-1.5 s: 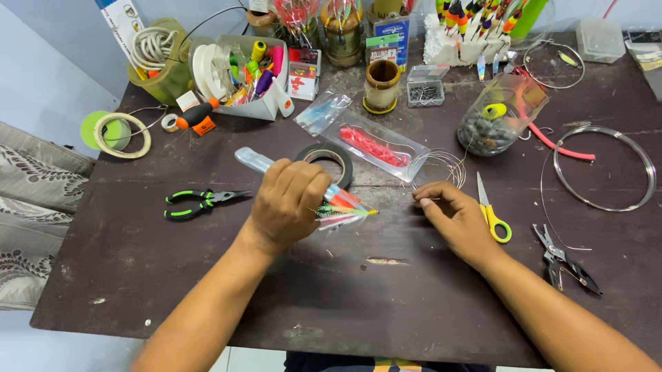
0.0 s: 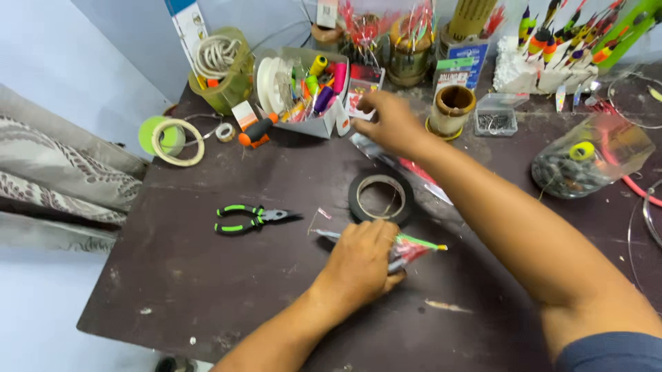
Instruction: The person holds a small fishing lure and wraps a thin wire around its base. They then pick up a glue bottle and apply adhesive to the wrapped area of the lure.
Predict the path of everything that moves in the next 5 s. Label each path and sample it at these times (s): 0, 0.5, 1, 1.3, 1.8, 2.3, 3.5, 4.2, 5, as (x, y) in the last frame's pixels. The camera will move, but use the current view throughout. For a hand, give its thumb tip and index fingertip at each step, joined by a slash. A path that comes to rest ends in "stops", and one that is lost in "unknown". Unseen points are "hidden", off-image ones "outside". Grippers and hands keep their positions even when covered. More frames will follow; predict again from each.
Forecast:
metal spring clamp with red tips holding a tinsel fishing lure: (374, 249) (377, 245) (373, 241) (372, 235) (375, 239) (375, 243) stops
white glue bottle with orange label: (342, 122) (342, 114) (434, 143) (509, 260) (514, 304) (505, 297) (499, 290) (493, 289) (523, 247)
small white conical glue cap: (339, 105) (341, 98) (443, 115) (520, 244) (516, 284) (508, 287) (470, 261) stops
left hand: (403, 277)/(395, 235) (400, 280)/(390, 239) (402, 267)/(394, 229) (401, 256)/(393, 222) (403, 257)/(395, 225) (403, 259)/(398, 230) (399, 255)/(392, 228) (402, 259)/(396, 232) (413, 259)/(395, 231)
right hand: (355, 122)/(359, 108) (336, 109)/(349, 117) (431, 125)/(408, 122) (521, 238)/(491, 255) (515, 276)/(495, 297) (479, 283)/(471, 276) (480, 283)/(470, 267) (470, 289)/(462, 286) (527, 257)/(507, 223)

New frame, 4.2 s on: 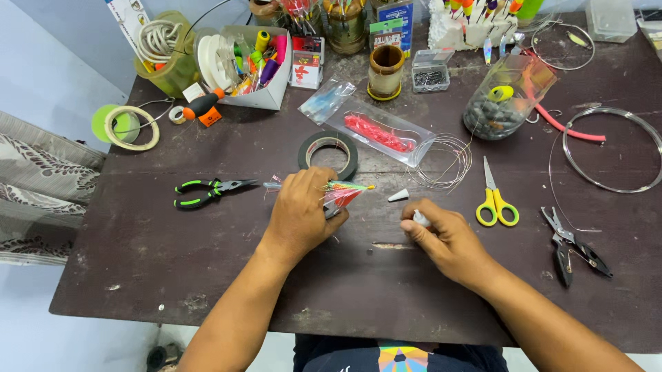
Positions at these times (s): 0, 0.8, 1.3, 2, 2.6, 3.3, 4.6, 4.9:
metal spring clamp with red tips holding a tinsel fishing lure: (317, 194) (316, 194) (319, 198) (314, 175) (317, 193) (322, 198) stops
white glue bottle with orange label: (423, 220) (431, 170) (435, 173) (443, 155) (436, 173) (438, 178) (438, 187) (438, 188)
left hand: (346, 207)/(334, 181) (352, 203)/(334, 180) (352, 212)/(338, 185) (357, 185)/(335, 161) (358, 207)/(337, 178) (365, 211)/(346, 181) (362, 216)/(346, 182) (357, 217)/(348, 183)
right hand: (405, 224)/(400, 223) (437, 179)/(422, 154) (441, 180)/(435, 167) (455, 162)/(444, 149) (446, 175)/(423, 163) (451, 169)/(422, 165) (443, 179)/(420, 181) (444, 179)/(421, 182)

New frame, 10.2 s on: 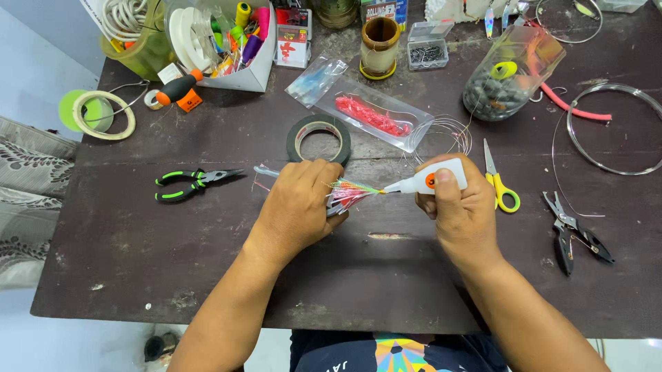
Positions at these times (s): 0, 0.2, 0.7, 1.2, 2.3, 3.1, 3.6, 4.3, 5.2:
right hand: (440, 167)/(417, 172) (437, 168)/(414, 173) (444, 165)/(421, 169) (440, 165)/(417, 169) (443, 169)/(420, 169) (440, 170)/(417, 169) (441, 169)/(418, 170) (434, 173)/(412, 172) (436, 176)/(440, 164)

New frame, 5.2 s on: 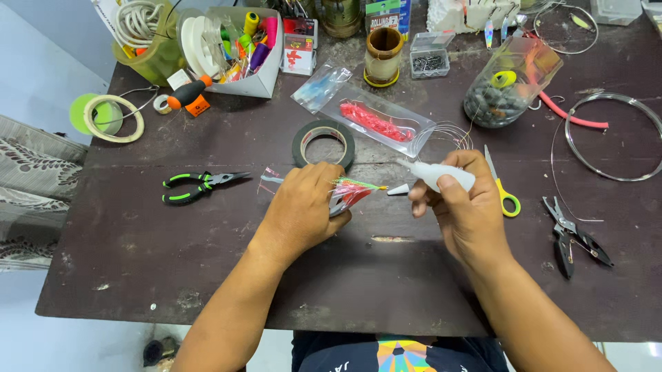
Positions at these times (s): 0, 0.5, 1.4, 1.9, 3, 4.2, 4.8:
metal spring clamp with red tips holding a tinsel fishing lure: (321, 194) (318, 223) (316, 209) (322, 208) stops
left hand: (353, 205)/(342, 174) (352, 221)/(335, 196) (375, 192)/(340, 225) (379, 190)/(349, 220) (382, 192)/(349, 222) (384, 192)/(350, 223) (388, 190)/(364, 213)
right hand: (441, 178)/(443, 167) (432, 183)/(438, 171) (451, 163)/(433, 167) (447, 170)/(430, 168) (442, 165)/(428, 172) stops

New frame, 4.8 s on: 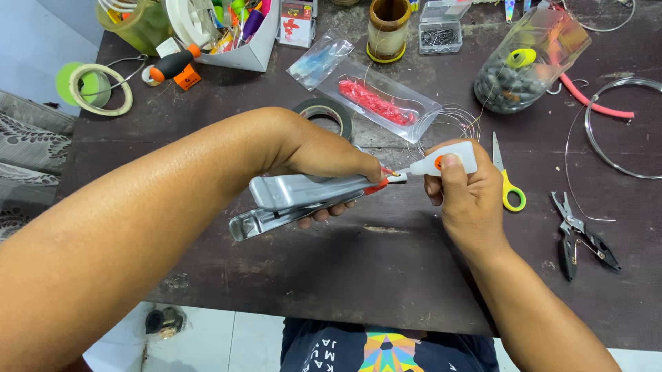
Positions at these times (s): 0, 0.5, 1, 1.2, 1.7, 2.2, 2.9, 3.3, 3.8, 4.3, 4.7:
metal spring clamp with red tips holding a tinsel fishing lure: (314, 195) (315, 196) (314, 195) (314, 195) (311, 195) (313, 195) (310, 196) (310, 195) (308, 197) (311, 149) (314, 135)
white glue bottle with orange label: (446, 161) (446, 162) (445, 162) (445, 162) (446, 163) (446, 163) (448, 162) (447, 162) (454, 162) (483, 162) (462, 174)
left hand: (383, 180)/(356, 203) (379, 182)/(342, 212) (378, 181)/(341, 213) (379, 181)/(344, 211) (376, 181)/(342, 210) (381, 183)/(341, 212) (383, 182)/(342, 212) (382, 181)/(342, 212) (378, 182)/(338, 211) (350, 168)/(345, 138) (358, 146)/(355, 138)
right hand: (448, 153)/(431, 164) (447, 155)/(432, 165) (447, 153)/(431, 163) (447, 154)/(432, 164) (448, 154)/(431, 164) (448, 156)/(433, 162) (451, 155)/(436, 163) (449, 154)/(432, 164) (457, 154)/(441, 160) (489, 155)/(464, 150) (468, 171)/(442, 163)

